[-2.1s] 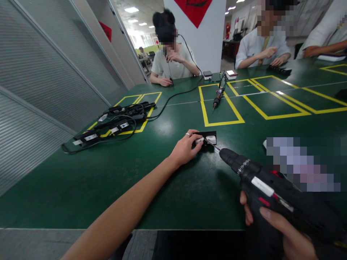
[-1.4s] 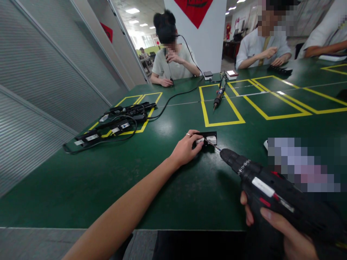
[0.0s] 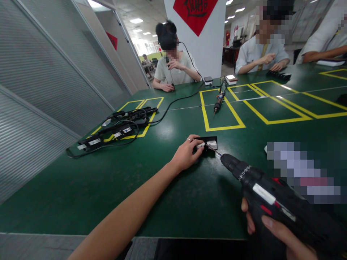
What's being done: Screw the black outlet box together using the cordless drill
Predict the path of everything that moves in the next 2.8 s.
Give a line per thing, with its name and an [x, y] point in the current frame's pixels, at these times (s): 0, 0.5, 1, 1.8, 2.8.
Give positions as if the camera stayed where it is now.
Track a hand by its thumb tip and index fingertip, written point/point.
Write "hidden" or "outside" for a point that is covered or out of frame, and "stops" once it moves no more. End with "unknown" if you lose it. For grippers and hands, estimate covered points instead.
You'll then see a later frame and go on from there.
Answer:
right hand: [263, 212]/[253, 207] [261, 209]/[249, 207] [263, 211]/[251, 205] [263, 209]/[247, 198] [263, 213]/[253, 207]

